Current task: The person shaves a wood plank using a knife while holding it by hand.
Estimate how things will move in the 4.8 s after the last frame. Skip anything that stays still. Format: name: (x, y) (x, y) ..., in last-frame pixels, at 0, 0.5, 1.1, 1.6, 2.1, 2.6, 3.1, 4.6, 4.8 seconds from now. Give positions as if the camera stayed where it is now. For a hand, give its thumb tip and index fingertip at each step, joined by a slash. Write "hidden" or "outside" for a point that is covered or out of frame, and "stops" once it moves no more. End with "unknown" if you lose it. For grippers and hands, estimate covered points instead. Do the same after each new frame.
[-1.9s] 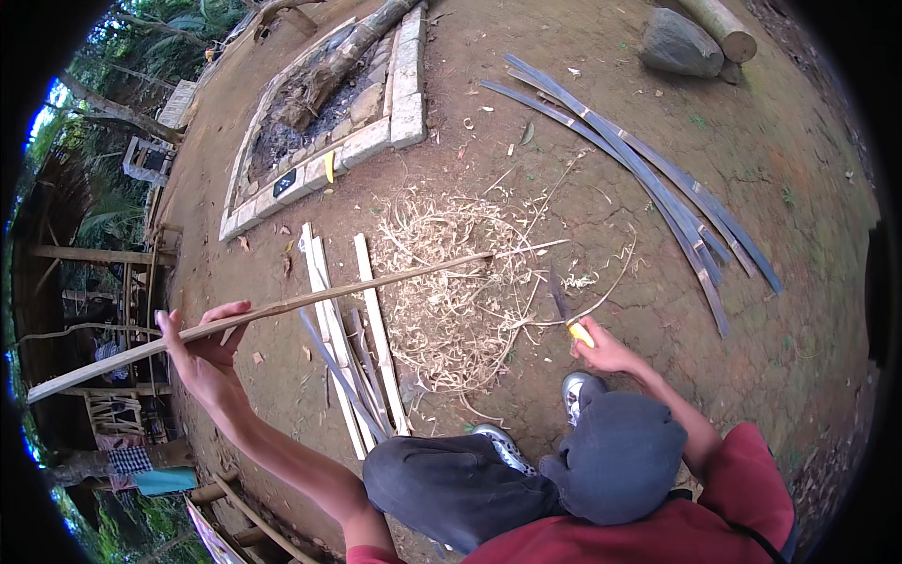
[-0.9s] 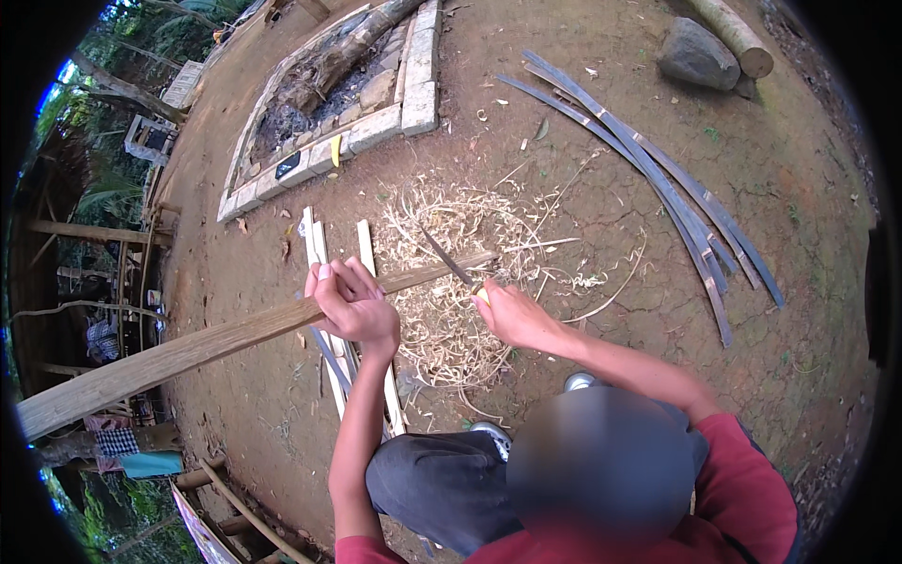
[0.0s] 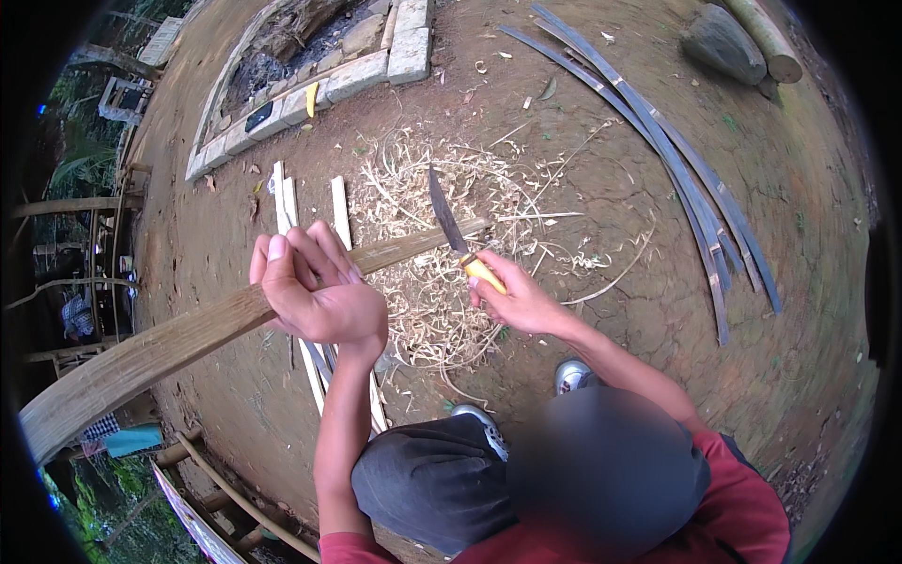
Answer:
long bamboo plank: (245, 310) (244, 314) (248, 312) (245, 318) (241, 323) (244, 326) (230, 330) (268, 315) (257, 317)
yellow-handled knife: (461, 247) (454, 263) (455, 285) (454, 296) (475, 255) (464, 241) (456, 239) (478, 237) (462, 244)
left hand: (261, 245)/(299, 275) (264, 250)/(293, 278) (263, 251)/(294, 280) (264, 255)/(293, 278) (259, 259)/(288, 289) (263, 258)/(290, 285) (270, 252)/(292, 289) (305, 248)/(316, 286) (296, 251)/(307, 289)
right hand: (474, 280)/(470, 273) (472, 299)/(443, 284) (485, 323)/(465, 245) (489, 331)/(471, 245) (497, 277)/(496, 254) (478, 279)/(470, 249) (478, 275)/(470, 237) (483, 278)/(477, 245) (485, 277)/(480, 250)

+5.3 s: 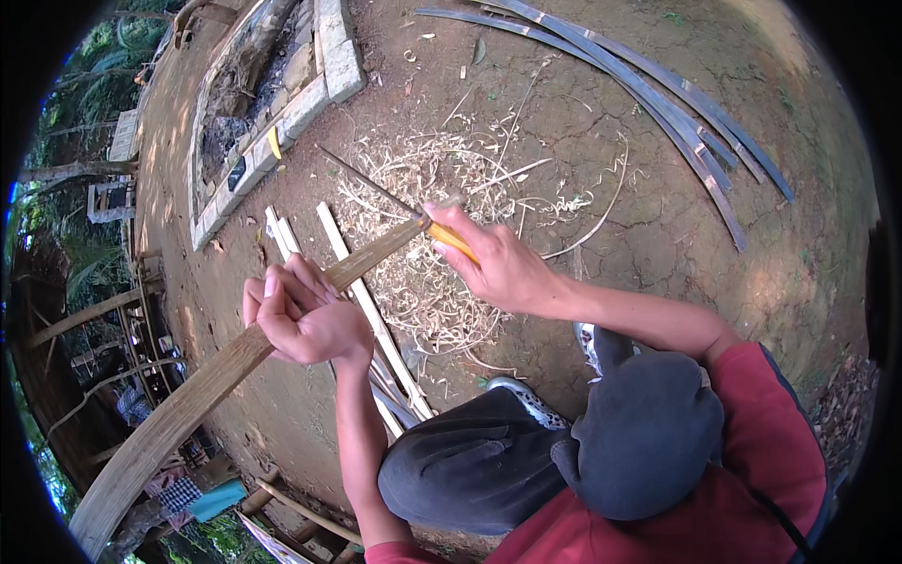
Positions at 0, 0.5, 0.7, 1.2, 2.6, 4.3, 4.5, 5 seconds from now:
long bamboo plank: (245, 351) (250, 334) (264, 324) (254, 314) (261, 300) (263, 295) (266, 301) (269, 285)
yellow-handled knife: (416, 216) (433, 189) (464, 218) (470, 201) (454, 184) (467, 201) (458, 175) (459, 217)
left hand: (270, 276)/(288, 309) (275, 260)/(293, 293) (290, 252)/(304, 286) (281, 239)/(303, 276) (284, 227)/(299, 266) (282, 231)/(297, 257) (299, 228)/(283, 238) (305, 217)/(303, 232)
right hand: (451, 251)/(442, 222) (469, 222)/(457, 188) (485, 244)/(476, 220) (501, 229)/(495, 205) (479, 215)/(479, 201) (490, 224)/(487, 205) (477, 220)/(473, 194) (475, 230)/(473, 214)

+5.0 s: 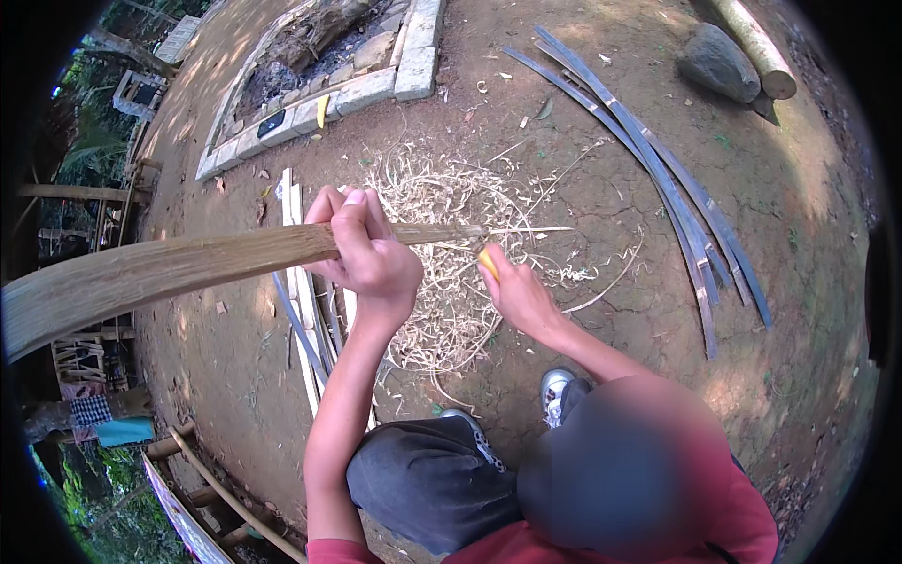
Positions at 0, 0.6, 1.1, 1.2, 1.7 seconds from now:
long bamboo plank: (297, 245) (281, 249) (285, 254) (283, 256) (284, 263)
yellow-handled knife: (479, 251) (474, 243) (474, 215) (486, 205) (465, 245)
left hand: (361, 195)/(356, 208) (339, 196)/(325, 200) (345, 200)/(334, 207) (345, 202)/(332, 209) (346, 210)/(335, 220)
right hand: (489, 268)/(492, 253) (487, 265)/(493, 248) (495, 246)/(488, 211) (491, 252)/(488, 215) (480, 260)/(472, 231)

